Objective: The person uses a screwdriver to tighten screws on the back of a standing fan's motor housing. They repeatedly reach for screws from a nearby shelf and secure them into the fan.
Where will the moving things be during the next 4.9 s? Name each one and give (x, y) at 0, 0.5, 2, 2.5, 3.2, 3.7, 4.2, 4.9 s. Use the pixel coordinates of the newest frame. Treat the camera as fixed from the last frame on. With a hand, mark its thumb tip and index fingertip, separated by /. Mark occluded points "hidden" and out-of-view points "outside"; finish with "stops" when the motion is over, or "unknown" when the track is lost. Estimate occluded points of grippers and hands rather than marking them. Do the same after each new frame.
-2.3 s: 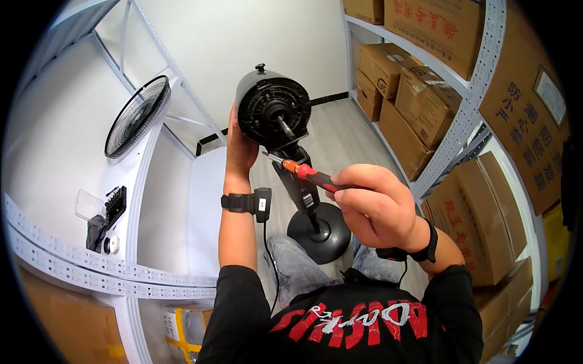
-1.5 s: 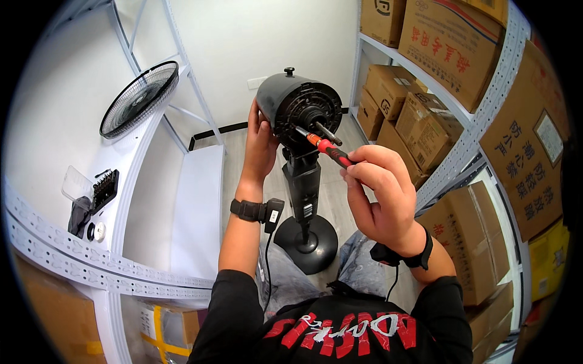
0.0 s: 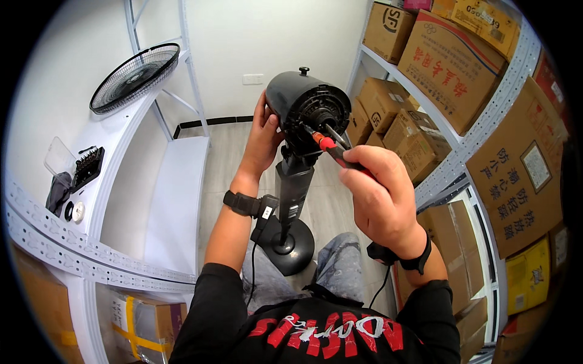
red and black screwdriver: (332, 147) (334, 145) (330, 150) (346, 156) (403, 165) (403, 166) (361, 99) (220, 103)
black standing fan body: (306, 114) (307, 115) (307, 115) (308, 113) (290, 116) (252, 136) stops
left hand: (273, 112)/(269, 89) (275, 112)/(270, 89) (273, 110)/(270, 90) (271, 111)/(264, 91) (273, 159)/(240, 110) (235, 256)/(208, 247) (210, 260)/(212, 262) (296, 335)/(300, 332)
right hand: (345, 186)/(344, 172) (355, 169)/(354, 155) (346, 179)/(346, 168) (355, 185)/(365, 178) (400, 174)/(403, 169) (399, 175)/(400, 171) (364, 106)/(364, 103) (231, 100)/(227, 99)

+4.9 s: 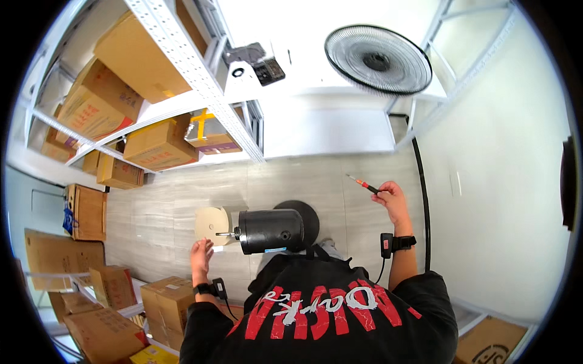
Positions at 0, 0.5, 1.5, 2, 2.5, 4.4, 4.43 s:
red and black screwdriver: (366, 186) (341, 143) (308, 61) stops
left hand: (203, 239)/(206, 241) (229, 262)/(231, 264) (262, 287)/(270, 288) (257, 288)/(261, 287) (258, 292)/(262, 289) (261, 292)/(261, 284) (261, 292)/(261, 284)
right hand: (380, 193)/(380, 189) (352, 149)/(346, 143) (307, 74)/(304, 74) (303, 74)/(306, 74) (292, 83)/(296, 87) (240, 94)/(229, 87) (241, 94)/(228, 87)

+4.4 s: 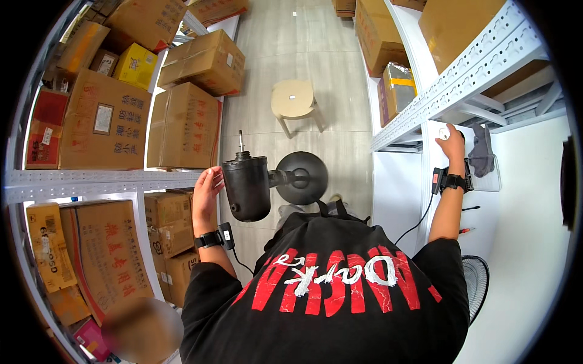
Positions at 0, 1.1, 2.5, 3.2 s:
black plastic ring nut: (461, 136) hidden (292, 136) (311, 176)
left hand: (209, 170)/(219, 168) (207, 176)/(216, 174) (203, 160)/(211, 158) (212, 164)/(221, 162)
right hand: (438, 139)/(447, 124) (452, 130)/(458, 131) (327, 124)/(320, 121) (340, 163)/(332, 166)

